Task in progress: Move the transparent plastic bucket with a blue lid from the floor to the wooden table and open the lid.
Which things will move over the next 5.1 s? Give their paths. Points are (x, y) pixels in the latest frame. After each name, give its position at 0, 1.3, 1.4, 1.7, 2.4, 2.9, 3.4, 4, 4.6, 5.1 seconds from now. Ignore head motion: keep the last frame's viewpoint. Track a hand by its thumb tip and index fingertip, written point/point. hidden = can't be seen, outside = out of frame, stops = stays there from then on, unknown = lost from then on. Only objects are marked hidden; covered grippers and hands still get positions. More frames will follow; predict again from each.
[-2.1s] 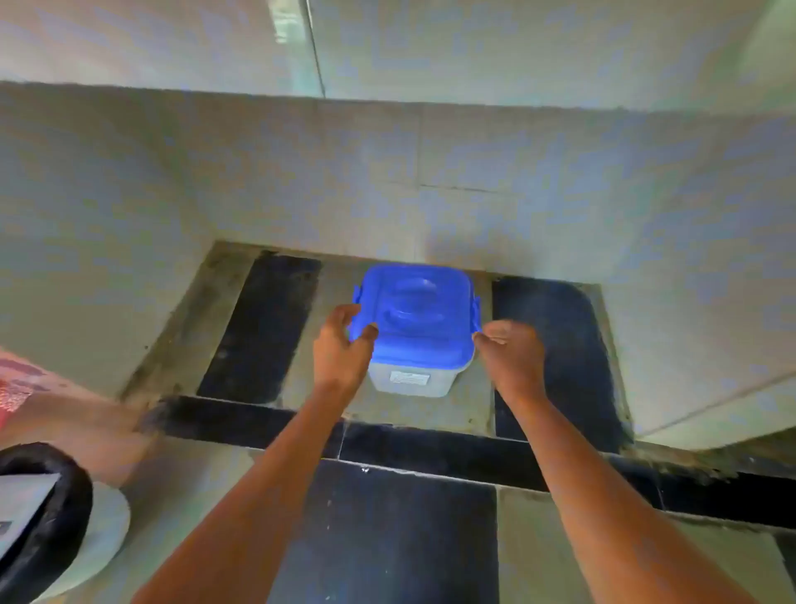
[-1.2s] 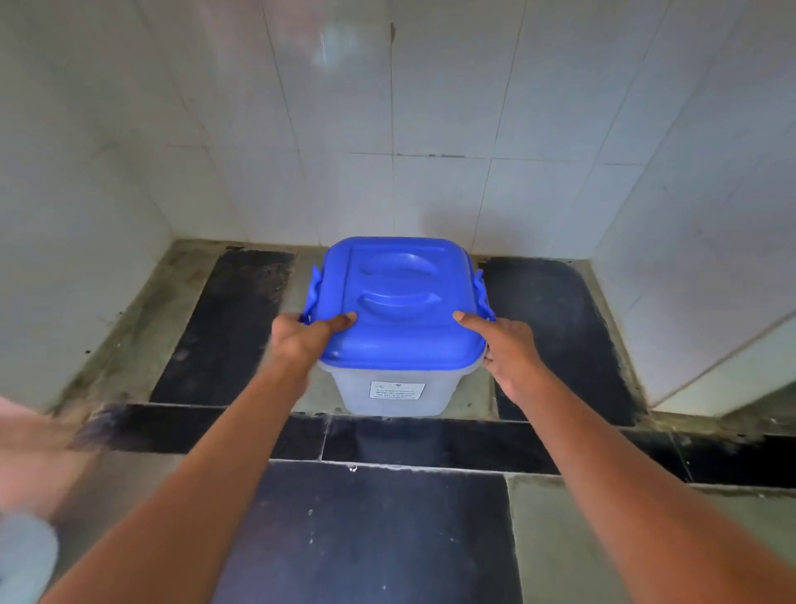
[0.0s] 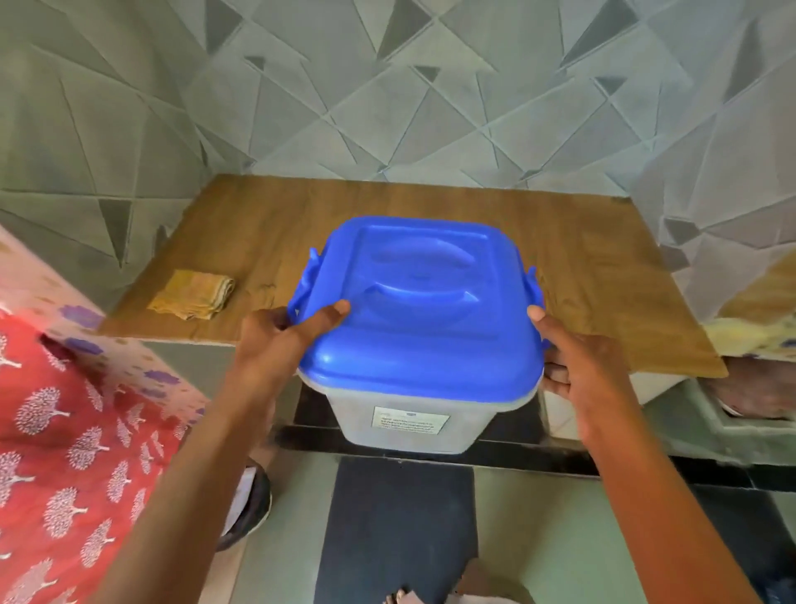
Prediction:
transparent plastic bucket: (415, 371) (438, 171) (437, 169) (438, 161) stops
blue plastic lid: (422, 304) (440, 138) (440, 136) (438, 143) (441, 146) (440, 140) (438, 137) (435, 137) (438, 105) outside
left hand: (350, 308)/(337, 319) (400, 143)/(391, 154) (399, 136)/(380, 144) (409, 122)/(385, 123) (404, 125)/(381, 123) (381, 123)/(389, 121) (376, 130)/(386, 123) (375, 155)/(377, 157) (369, 96)/(389, 104) (408, 131)/(400, 117)
right hand: (530, 310)/(528, 328) (500, 151)/(496, 169) (503, 133)/(497, 160) (498, 121)/(495, 135) (499, 157)/(492, 158) (498, 131)/(486, 138) (496, 125)/(485, 135) (492, 125)/(482, 139) (487, 100)/(489, 97) (560, 11)/outside

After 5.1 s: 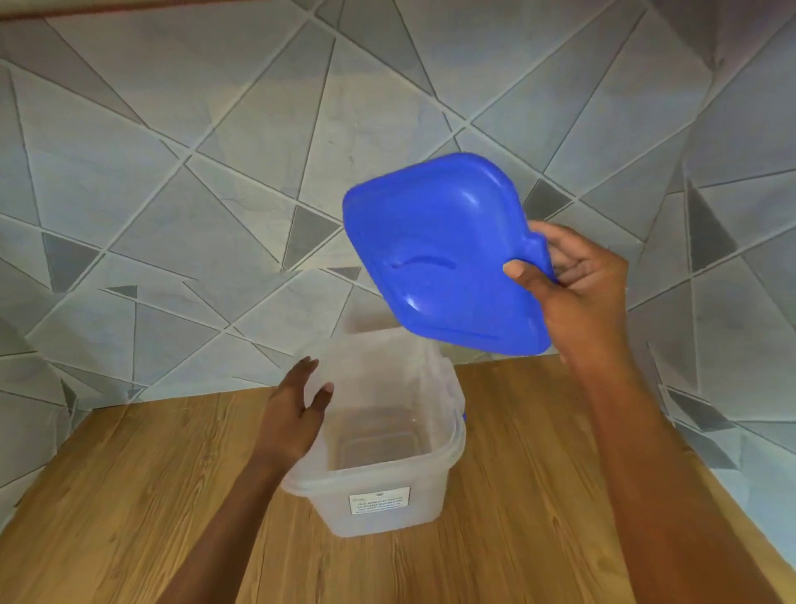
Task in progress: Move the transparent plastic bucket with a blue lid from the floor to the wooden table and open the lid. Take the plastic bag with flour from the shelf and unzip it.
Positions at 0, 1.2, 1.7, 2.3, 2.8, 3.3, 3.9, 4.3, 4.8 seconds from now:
blue plastic lid: (448, 255) (561, 425) (560, 397) stops
left hand: (326, 384)/(315, 359) (323, 411)/(303, 381) (282, 350)/(285, 331) outside unknown
right hand: (508, 264)/(519, 231) (576, 498)/(563, 468) (433, 341)/(430, 325) outside outside outside outside unknown

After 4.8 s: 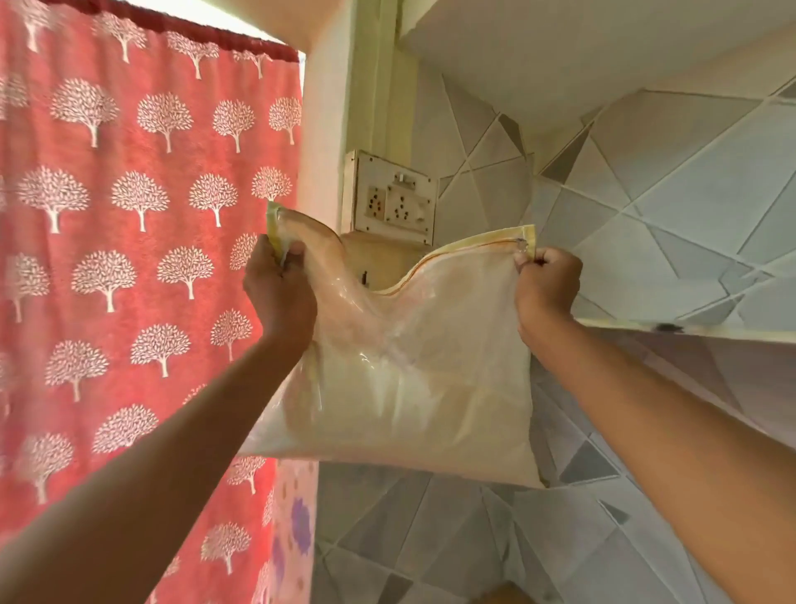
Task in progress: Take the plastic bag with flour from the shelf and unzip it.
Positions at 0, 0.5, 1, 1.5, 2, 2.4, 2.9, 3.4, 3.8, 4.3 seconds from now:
clear zip bag of flour: (404, 367) (470, 572) outside outside outside outside outside outside outside outside
left hand: (294, 251)/(293, 260) (368, 449)/(366, 457) outside outside outside outside outside outside outside outside
right hand: (518, 256)/(514, 265) (592, 457)/(598, 473) outside outside outside outside outside outside outside outside

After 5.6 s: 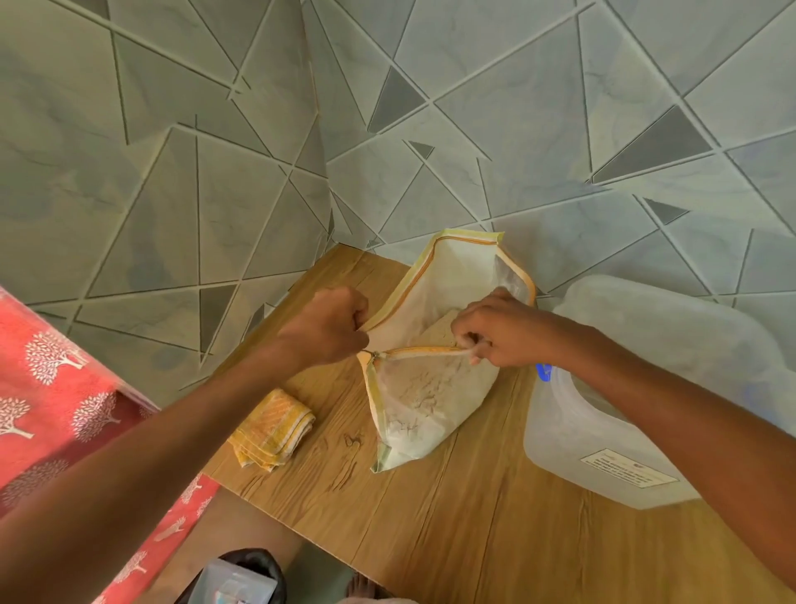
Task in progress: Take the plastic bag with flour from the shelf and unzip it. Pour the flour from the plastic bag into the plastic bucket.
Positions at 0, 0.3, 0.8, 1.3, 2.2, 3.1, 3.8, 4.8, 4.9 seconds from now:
clear zip bag of flour: (438, 355) (440, 358) (444, 358) (439, 353) (431, 351) (362, 225) (431, 177) (554, 172) (553, 174)
left hand: (350, 336)/(347, 333) (382, 346)/(397, 342) (401, 355)/(407, 345) (376, 392)/(368, 386) (377, 373)/(367, 358) (244, 300)/(254, 293) (233, 90)/(229, 89) (367, 17)/(374, 25) (371, 17)/(379, 24)
right hand: (481, 349)/(483, 345) (475, 336)/(466, 333) (443, 324)/(424, 325) (441, 333)/(438, 328) (434, 325)/(411, 333) (375, 133)/(367, 133) outside/(525, 41) (698, 6)/(712, 59) (698, 23)/(726, 71)

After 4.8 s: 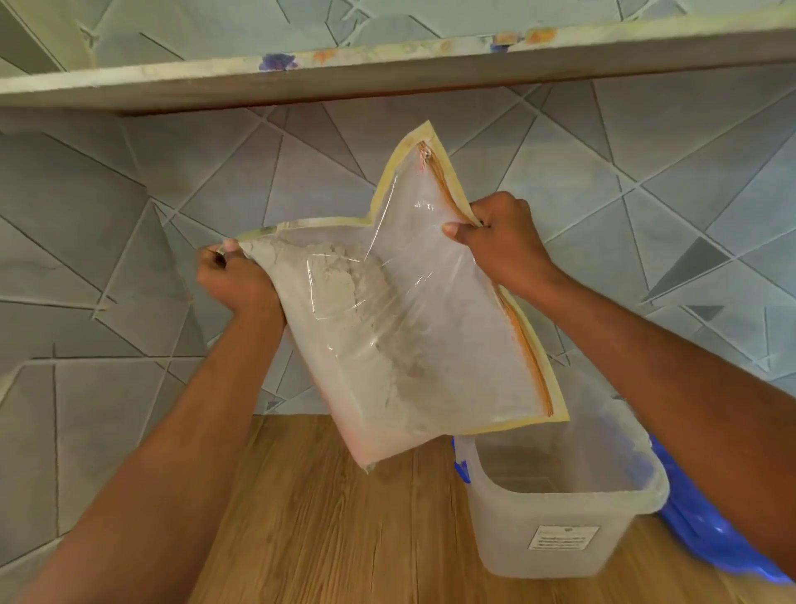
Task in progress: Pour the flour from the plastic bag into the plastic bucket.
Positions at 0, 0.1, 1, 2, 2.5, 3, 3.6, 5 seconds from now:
clear zip bag of flour: (404, 318) (405, 318) (425, 310) (438, 319) (470, 311) (482, 306) (490, 302) (498, 299)
left hand: (231, 243)/(239, 249) (234, 242)/(243, 248) (267, 202)/(277, 214) (296, 188)/(306, 203) (344, 160)/(356, 173) (361, 157)/(372, 164) (371, 151)/(387, 153) (388, 141)/(421, 136)
right hand: (443, 218)/(464, 240) (448, 224)/(474, 244) (497, 236)/(511, 251) (515, 267)/(527, 260) (551, 273)/(560, 273) (561, 290)/(570, 283) (577, 300)/(579, 277) (575, 299)/(577, 272)

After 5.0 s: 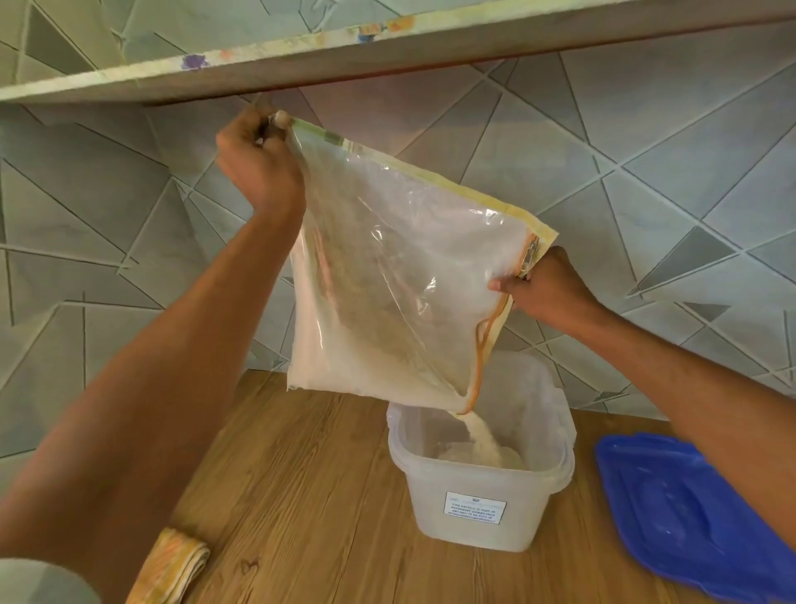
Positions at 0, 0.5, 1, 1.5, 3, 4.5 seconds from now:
clear zip bag of flour: (398, 276) (402, 279) (390, 282) (385, 289) (412, 278) (410, 279)
left hand: (284, 129)/(295, 125) (291, 128)/(302, 133) (282, 122)/(293, 128) (271, 128)/(274, 137) (290, 129)/(300, 147) (295, 126)/(305, 128)
right hand: (488, 282)/(503, 256) (495, 278)/(510, 262) (489, 274)/(498, 267) (486, 255)/(494, 267) (507, 226)/(521, 251) (517, 242)/(529, 249)

